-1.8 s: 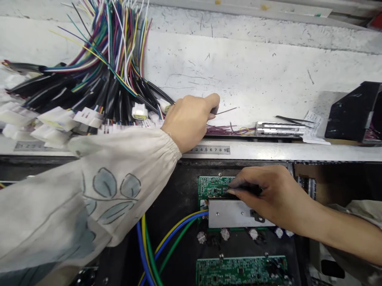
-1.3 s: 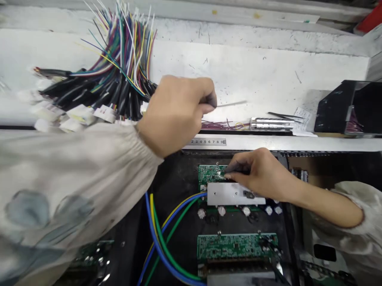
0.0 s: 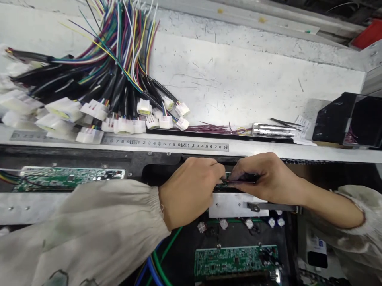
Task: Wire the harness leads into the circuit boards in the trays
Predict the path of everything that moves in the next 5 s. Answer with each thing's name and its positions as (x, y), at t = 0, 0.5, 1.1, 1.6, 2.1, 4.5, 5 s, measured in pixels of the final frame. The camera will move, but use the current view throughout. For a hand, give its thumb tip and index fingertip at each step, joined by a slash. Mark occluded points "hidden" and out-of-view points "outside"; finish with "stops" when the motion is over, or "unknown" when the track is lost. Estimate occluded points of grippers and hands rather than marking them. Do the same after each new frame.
thin dark jumper wires: (224, 176) (220, 171) (254, 219) (231, 261) (230, 262) hidden hidden
left hand: (210, 177)/(219, 184) (210, 177)/(219, 187) (233, 197)/(223, 201) (223, 266)/(228, 264) (220, 263)/(227, 264) unknown
right hand: (233, 185)/(231, 186) (232, 182)/(231, 187) (263, 206)/(250, 191) (241, 264)/(233, 261) (240, 266)/(235, 265) (239, 273)/(231, 282) (272, 284)/(239, 273)

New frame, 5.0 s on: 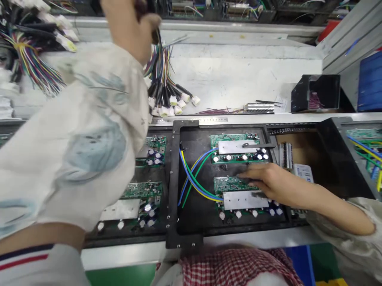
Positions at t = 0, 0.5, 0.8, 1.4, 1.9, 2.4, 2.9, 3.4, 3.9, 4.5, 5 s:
wire harness with white connector: hidden (159, 71) (170, 84) (170, 104) (173, 104) (179, 104) stops
right hand: (256, 179)/(237, 178) (196, 141)/(203, 147) (208, 149)/(212, 153) (213, 137)/(213, 136) (213, 139)/(216, 138) (208, 143)/(212, 145) (212, 136)/(213, 136) (209, 147)/(212, 148) (208, 144)/(210, 145) (213, 134)/(212, 134) (208, 149)/(211, 148)

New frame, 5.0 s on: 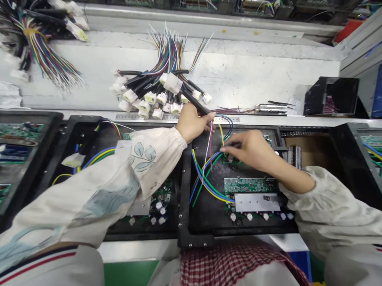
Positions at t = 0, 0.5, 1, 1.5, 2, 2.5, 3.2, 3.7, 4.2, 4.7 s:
wire harness with white connector: (195, 101) (197, 101) (197, 101) (197, 101) (195, 101) (196, 102) (207, 140) (200, 141) stops
wire harness with white connector: hidden hidden hidden hidden hidden hidden hidden hidden (193, 83) (193, 172)
left hand: (215, 115)/(213, 116) (217, 117)/(213, 120) (216, 118)/(212, 119) (216, 118)/(212, 119) (216, 116)/(212, 116) (216, 117)/(212, 117) (207, 135)/(207, 140) (195, 91)/(205, 90) (193, 76)/(196, 71) (238, 218)/(222, 208)
right hand: (222, 148)/(225, 148) (226, 137)/(227, 138) (227, 137)/(227, 137) (225, 138)/(227, 138) (226, 140)/(226, 138) (225, 140)/(225, 138) (246, 130)/(246, 130) (239, 131)/(240, 129) (237, 133)/(239, 131) (268, 209)/(260, 197)

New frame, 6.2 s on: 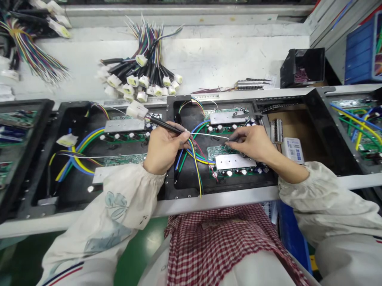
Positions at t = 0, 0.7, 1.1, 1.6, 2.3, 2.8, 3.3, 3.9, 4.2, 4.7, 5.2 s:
wire harness with white connector: (165, 126) (163, 127) (162, 127) (164, 127) (160, 127) (164, 128) (161, 127) (169, 129) (167, 130) (174, 132) (189, 151)
left hand: (194, 133)/(183, 131) (193, 133)/(182, 133) (193, 132)/(182, 133) (194, 133)/(183, 132) (191, 132)/(183, 131) (193, 132)/(184, 133) (194, 131)/(183, 131) (193, 136)/(187, 135) (193, 135)/(186, 134) (195, 136)/(187, 137) (191, 150)/(192, 156)
right hand: (226, 142)/(227, 142) (209, 154)/(209, 152) (209, 157)/(212, 154) (206, 149)/(207, 148) (205, 168)/(206, 166) (206, 152)/(207, 151) (204, 170)/(206, 168) (207, 150)/(208, 150) (204, 165)/(208, 162) (206, 149)/(206, 149) (206, 153)/(208, 148)

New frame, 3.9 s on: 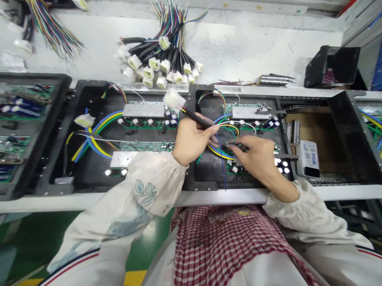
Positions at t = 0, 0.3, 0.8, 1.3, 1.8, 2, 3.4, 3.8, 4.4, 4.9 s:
black tray with two circuit boards: (238, 139) (238, 139) (238, 139) (238, 139) (227, 138) (239, 129) hidden hidden (188, 138) (159, 142)
black tray with two circuit boards: (372, 127) (372, 127) (372, 127) (372, 127) outside outside hidden hidden (280, 134) (267, 144)
wire harness with white connector: (195, 118) (195, 118) (199, 122) (214, 142) (212, 135) (234, 132) hidden hidden hidden hidden
left hand: (219, 128)/(213, 125) (218, 127)/(212, 125) (220, 128)/(212, 128) (215, 142)/(215, 148) (211, 159)/(205, 162) (274, 161)/(264, 165) unknown
right hand: (229, 144)/(229, 144) (227, 159)/(229, 156) (228, 143)/(227, 143) (228, 147)/(230, 142) outside outside/(372, 167) unknown

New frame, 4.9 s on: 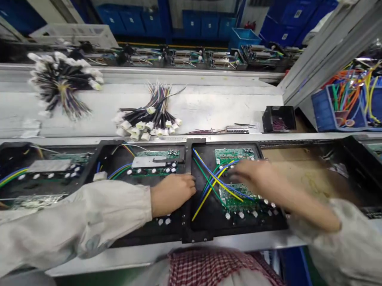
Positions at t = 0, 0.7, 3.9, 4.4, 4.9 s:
black tray with two circuit boards: (137, 188) (124, 191) stops
left hand: (191, 189)/(192, 194) (213, 164)/(213, 163) (212, 160)/(212, 154) (213, 160)/(214, 156) (215, 162)/(215, 161)
right hand: (227, 179)/(225, 178) (230, 160)/(231, 161) unknown

